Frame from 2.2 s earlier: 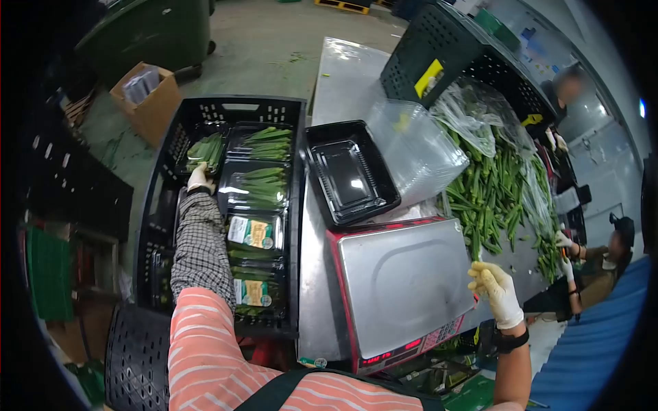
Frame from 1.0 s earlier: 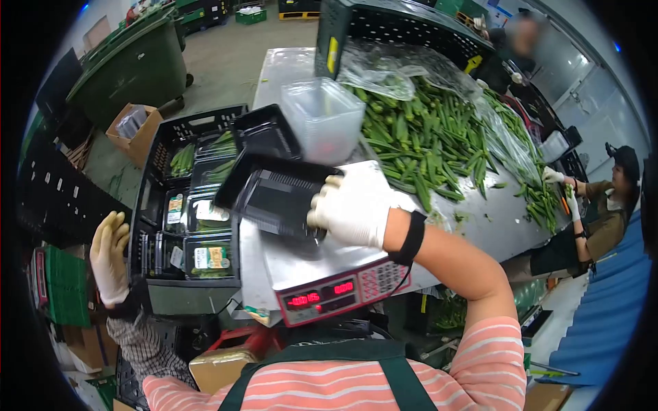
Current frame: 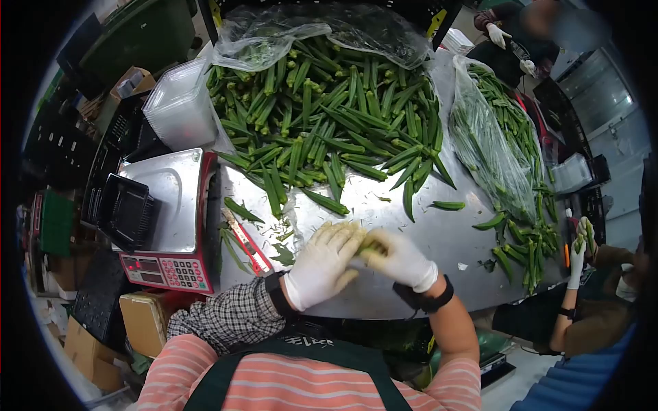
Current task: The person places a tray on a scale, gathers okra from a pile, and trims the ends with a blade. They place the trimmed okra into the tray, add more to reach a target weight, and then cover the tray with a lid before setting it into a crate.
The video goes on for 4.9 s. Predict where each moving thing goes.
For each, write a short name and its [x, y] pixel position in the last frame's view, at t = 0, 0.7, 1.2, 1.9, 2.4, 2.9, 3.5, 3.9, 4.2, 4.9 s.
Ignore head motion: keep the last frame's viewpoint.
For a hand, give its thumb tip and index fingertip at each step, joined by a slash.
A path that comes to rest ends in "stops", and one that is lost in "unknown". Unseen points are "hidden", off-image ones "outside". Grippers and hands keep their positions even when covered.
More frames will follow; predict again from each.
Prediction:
large bunch of okra: [368, 245] [346, 228] [316, 234] [297, 250] [305, 235] [269, 260] [276, 266] [260, 282] [237, 296] [249, 263]
single okra pod: hidden hidden hidden hidden hidden [344, 112] [479, 284] hidden hidden hidden
left hand: [352, 269]/[360, 236] [354, 219]/[358, 203] [320, 222]/[326, 210] [294, 238]/[303, 225] [279, 217]/[310, 210] [265, 255]/[276, 234] [276, 262]/[286, 247] [263, 285]/[275, 272] [228, 299]/[242, 283] [236, 259]/[251, 242]
right hand: [366, 255]/[367, 246] [361, 214]/[357, 200] [417, 164]/[414, 155] [348, 120]/[349, 103] [305, 238]/[287, 221] [341, 118]/[347, 109] [486, 287]/[486, 277] [459, 331]/[547, 316] [309, 236]/[308, 228] [336, 214]/[345, 206]

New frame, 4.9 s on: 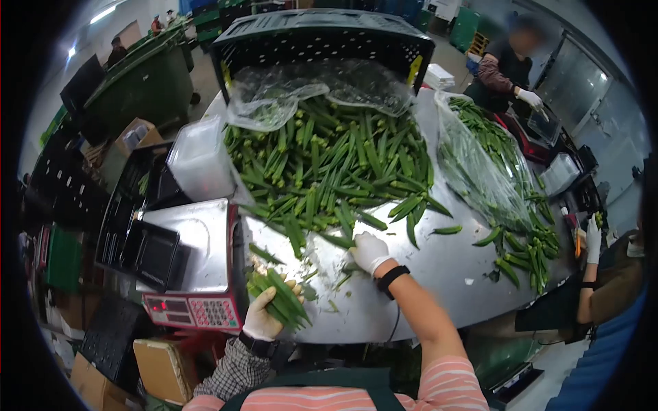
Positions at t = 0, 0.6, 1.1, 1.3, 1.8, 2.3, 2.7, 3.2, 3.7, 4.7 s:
large bunch of okra: [279, 298] [360, 286] [342, 290] [336, 295] [171, 278] [150, 254] stops
small bunch of okra: hidden hidden hidden hidden hidden hidden hidden [281, 248] [270, 296] [253, 291]
left hand: [272, 290]/[282, 276] [373, 278]/[376, 265] [352, 278]/[356, 267] [341, 285]/[341, 269] [152, 274]/[159, 264] [97, 279]/[103, 268] [109, 297]/[117, 285] [212, 311]/[225, 309] [246, 292]/[259, 290] [214, 287]/[231, 273]
right hand: [351, 251]/[358, 243] [378, 261]/[370, 248] [445, 204]/[443, 201] [433, 209]/[435, 208] [206, 256]/[217, 246] [124, 232]/[126, 229] [148, 235]/[148, 224] [275, 261]/[282, 257] [282, 233]/[294, 218] [288, 222]/[289, 216]

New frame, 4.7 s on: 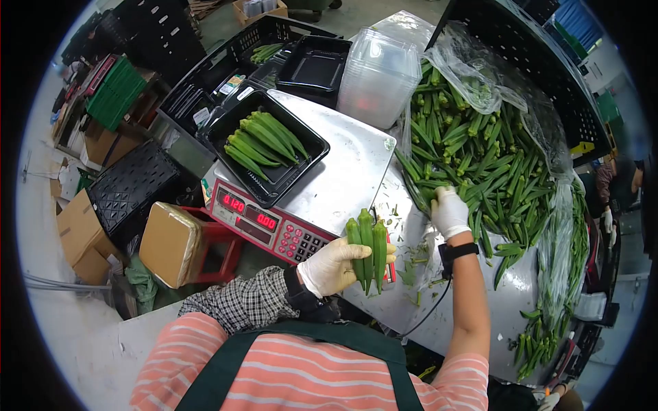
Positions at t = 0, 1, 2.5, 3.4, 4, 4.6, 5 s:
small bunch of okra: [366, 250] [274, 143] [273, 137] stops
few okra pods: hidden hidden hidden hidden [463, 166] [467, 177] [313, 225]
left hand: [369, 249]/[385, 236] [244, 134]/[266, 126] [174, 194]/[187, 194] [320, 263]/[327, 270] [328, 262]/[338, 267] [300, 269]/[312, 274] [266, 245]/[288, 218]
right hand: [435, 202]/[439, 197] [338, 219]/[331, 199] [414, 272]/[416, 272] [462, 218]/[467, 218] [452, 163]/[469, 156] [473, 182]/[457, 183] [323, 266]/[302, 246]

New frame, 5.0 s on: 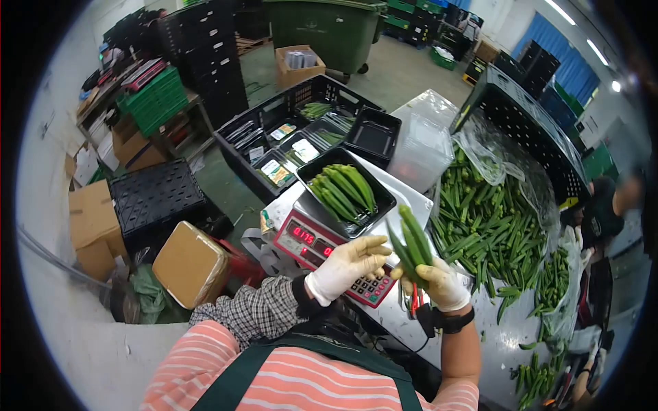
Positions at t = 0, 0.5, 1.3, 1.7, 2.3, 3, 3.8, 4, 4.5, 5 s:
few okra pods: [410, 245] [429, 236] [381, 272] [345, 159] [343, 192] hidden hidden hidden hidden hidden
single okra pod: hidden hidden hidden hidden hidden hidden [445, 267] [466, 254] [357, 188] [334, 180]
left hand: [379, 256]/[386, 242] [335, 187]/[338, 171] [352, 263]/[360, 248] [342, 175]/[347, 169] [277, 194]/[280, 184] [276, 241]/[278, 235] [296, 246]/[298, 241] [293, 249]/[294, 243] [264, 241]/[266, 235] [244, 215]/[248, 211]
right hand: [422, 267]/[399, 260] [428, 261]/[420, 251] [399, 287]/[387, 273] [482, 365]/[479, 358] [491, 360]/[495, 356] [475, 253]/[476, 247] [452, 257]/[450, 265] [470, 252]/[461, 255] [363, 192]/[359, 198] [339, 180]/[336, 186]

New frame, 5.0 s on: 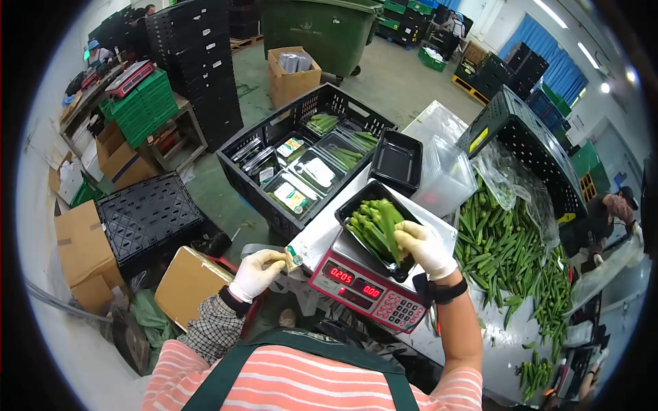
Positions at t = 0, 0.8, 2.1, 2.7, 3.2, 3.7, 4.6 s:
clear plastic lid: hidden hidden [451, 178] [402, 190] [392, 229] [387, 224] [387, 236]
large bunch of okra: [375, 230] [375, 230] [375, 230] [375, 230] [375, 230] [385, 225] [385, 239]
left hand: [282, 265]/[285, 259] [256, 280]/[255, 273] [295, 294]/[293, 287] [363, 193]/[357, 165] [358, 208]/[352, 189] [357, 201]/[362, 188] [369, 192]/[367, 200]
right hand: [397, 232]/[390, 236] [468, 185]/[463, 179] [478, 164]/[479, 163] [472, 223]/[459, 224] [416, 252]/[443, 242] [416, 251]/[440, 239] [425, 252]/[431, 229]

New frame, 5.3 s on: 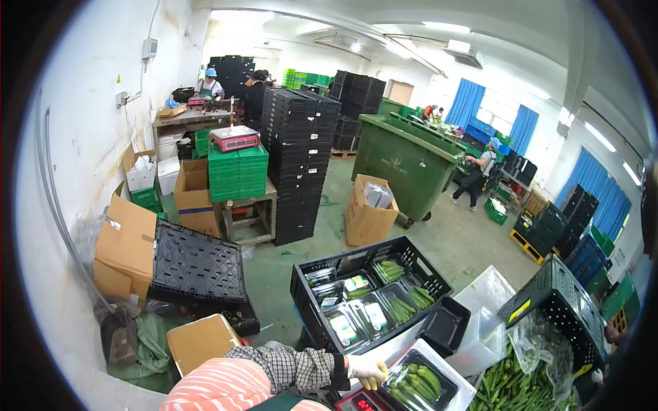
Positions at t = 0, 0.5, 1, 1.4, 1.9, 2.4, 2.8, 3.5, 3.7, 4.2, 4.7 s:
black plastic tray: hidden hidden [417, 387] [423, 389] [398, 335] [358, 270] [356, 276] [363, 278] [361, 279] [368, 277] [368, 277]
clear plastic lid: hidden hidden [418, 384] [429, 388] [399, 332] [359, 269] [357, 276] [364, 277] [362, 278] [369, 277] [369, 277]
black plastic tray: [445, 324] [445, 324] [445, 324] [445, 324] [445, 324] [445, 324] [445, 324] [445, 324] [445, 324] [448, 325] [450, 338]
large bunch of okra: hidden hidden [415, 386] [425, 388] [395, 334] [359, 270] [356, 276] [364, 278] [360, 279] [369, 277] [369, 277]

